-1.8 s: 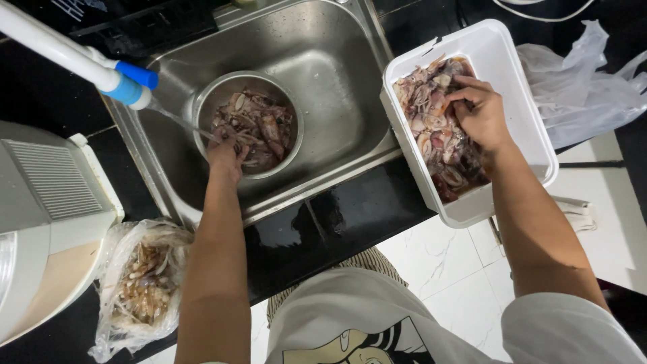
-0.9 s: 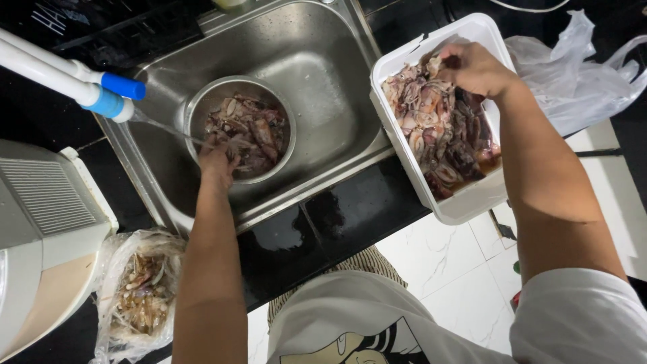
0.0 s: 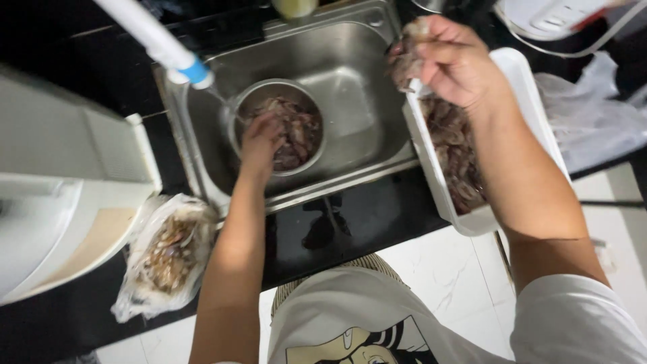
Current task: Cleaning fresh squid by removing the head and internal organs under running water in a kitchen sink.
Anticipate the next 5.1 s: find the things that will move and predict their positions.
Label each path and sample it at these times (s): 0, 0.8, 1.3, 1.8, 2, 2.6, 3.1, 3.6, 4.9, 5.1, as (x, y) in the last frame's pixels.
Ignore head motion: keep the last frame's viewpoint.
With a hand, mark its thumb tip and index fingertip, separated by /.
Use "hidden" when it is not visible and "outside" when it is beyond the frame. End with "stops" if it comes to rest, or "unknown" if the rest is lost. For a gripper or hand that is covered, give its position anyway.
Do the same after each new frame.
squid head with pale tentacles: (406, 56) (245, 133) (257, 133) (254, 131) (254, 128) (258, 124) (254, 119) hidden hidden hidden
left hand: (275, 123)/(273, 114) (242, 129)/(236, 125) (250, 126)/(248, 126) (240, 120)/(242, 123) (245, 113)/(250, 120) (251, 107)/(250, 120) (253, 117)/(245, 116) (246, 131)/(238, 129) (257, 128)/(264, 125) (258, 129)/(261, 127)
right hand: (418, 53)/(411, 36) (246, 130)/(240, 116) (260, 128)/(260, 116) (271, 121)/(265, 114) (263, 123)/(258, 112) (262, 119)/(259, 110) (257, 107)/(252, 103) (218, 130)/(211, 129) (424, 106)/(433, 106) (440, 105)/(446, 96)

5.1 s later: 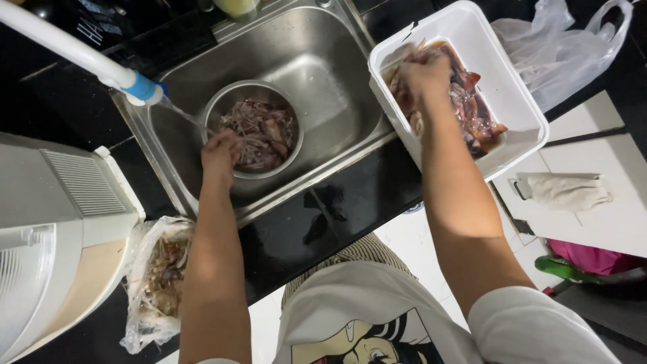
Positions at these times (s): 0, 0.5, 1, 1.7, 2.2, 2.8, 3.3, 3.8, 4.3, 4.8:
squid head with purplish tentacles: (412, 69) (305, 76) (222, 142) (223, 140) (225, 141) (222, 145) (223, 145) (222, 144) (225, 140) (228, 135)
left hand: (231, 136)/(234, 133) (228, 130)/(224, 121) (215, 142)/(214, 133) (224, 147)/(216, 139) (223, 148)/(218, 141) (214, 144)/(210, 140) (215, 147)/(211, 143) (212, 145)/(209, 142) (205, 152)/(204, 148) (211, 146)/(203, 131)
right hand: (402, 73)/(406, 64) (309, 85)/(310, 66) (223, 154)/(226, 135) (225, 148)/(218, 138) (228, 153)/(217, 144) (225, 155)/(221, 146) (228, 154)/(221, 145) (225, 154)/(217, 143) (230, 150)/(221, 134) (230, 145)/(222, 130)

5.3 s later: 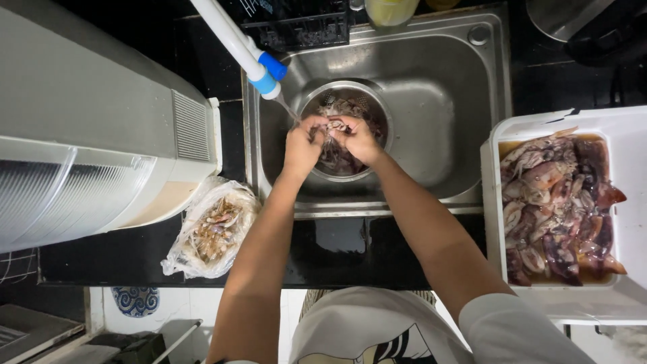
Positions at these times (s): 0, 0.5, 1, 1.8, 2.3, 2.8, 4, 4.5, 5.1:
squid head with purplish tentacles: (334, 126) (331, 136) (332, 133) (330, 137) (328, 141) (325, 139) (324, 138) (324, 140) (325, 144)
left hand: (325, 132)/(330, 122) (330, 137)/(328, 131) (327, 136)/(326, 133) (324, 139)/(324, 135) (323, 144)/(320, 139) (320, 146)/(314, 143) (324, 150)/(322, 139) (321, 149)/(325, 144) (321, 155)/(321, 147)
right hand: (327, 129)/(326, 117) (323, 137)/(320, 126) (325, 135)/(322, 122) (321, 139)/(318, 126) (320, 139)/(314, 129) (321, 142)/(313, 127) (323, 148)/(319, 126) (327, 150)/(318, 131) (329, 149)/(319, 133)

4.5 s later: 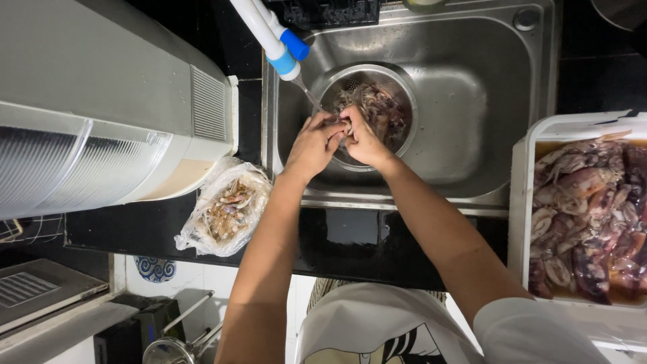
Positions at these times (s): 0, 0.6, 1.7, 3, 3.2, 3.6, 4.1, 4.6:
left hand: (341, 136)/(346, 131) (341, 142)/(341, 133) (330, 109)/(332, 113) (327, 119)/(332, 114) (330, 129)/(337, 119) (332, 141)/(335, 134) (335, 132)/(332, 131) (341, 134)/(340, 134)
right hand: (348, 136)/(339, 116) (349, 135)/(340, 118) (343, 125)/(336, 114) (340, 114)/(334, 104) (340, 119)/(337, 106) (338, 130)/(331, 112) (345, 128)/(343, 113) (347, 127)/(347, 115)

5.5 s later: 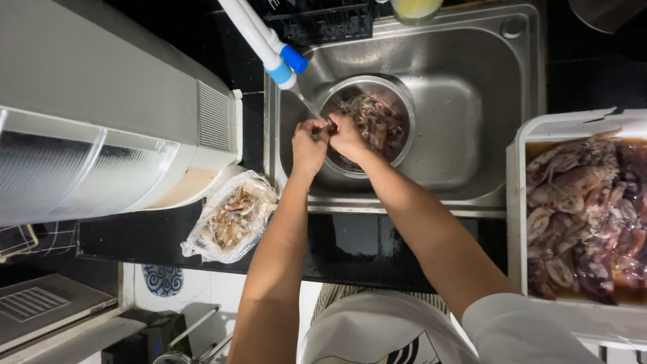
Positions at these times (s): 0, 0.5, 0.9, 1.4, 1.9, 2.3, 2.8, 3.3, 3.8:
squid head with purplish tentacles: (325, 128) (327, 126) (333, 124) (340, 122) (345, 117) (351, 127) hidden hidden hidden
left hand: (323, 131)/(323, 126) (324, 119)/(328, 118) (326, 102)/(333, 122) (330, 132)/(337, 131) (344, 125)/(347, 119) (340, 123)/(343, 117) (341, 137)/(344, 133) unknown
right hand: (326, 132)/(323, 123) (320, 134)/(321, 129) (331, 129)/(334, 130) (356, 123)/(361, 122) (345, 123)/(347, 113) (339, 128)/(346, 111) (331, 139)/(346, 130) unknown

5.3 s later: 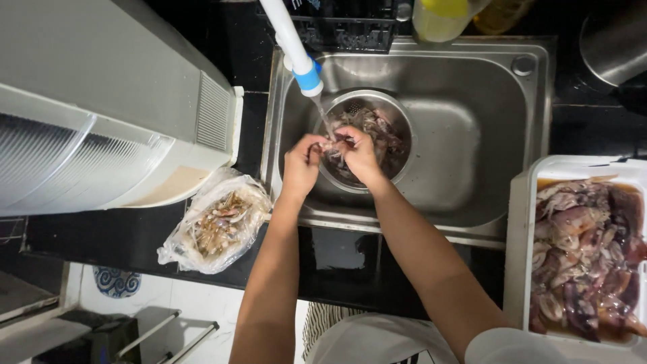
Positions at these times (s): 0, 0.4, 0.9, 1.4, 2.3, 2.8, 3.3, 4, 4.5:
squid head with purplish tentacles: (333, 148) (335, 147) (338, 146) (335, 144) (337, 136) (331, 139) (329, 149) (351, 141) (352, 142)
left hand: (316, 143)/(325, 139) (320, 160)/(329, 143) (322, 157)/(325, 149) (329, 150)/(328, 149) (343, 139)/(337, 130) (331, 145)/(324, 137) (327, 149)/(326, 143) (343, 126)/(347, 126) (353, 136)/(348, 125)
right hand: (337, 141)/(336, 131) (335, 144)/(335, 131) (337, 144)/(335, 131) (335, 145)/(337, 130) (334, 143)/(332, 119) (329, 144)/(326, 132) (329, 145)/(329, 141) (353, 135)/(357, 120) (351, 138)/(349, 116)

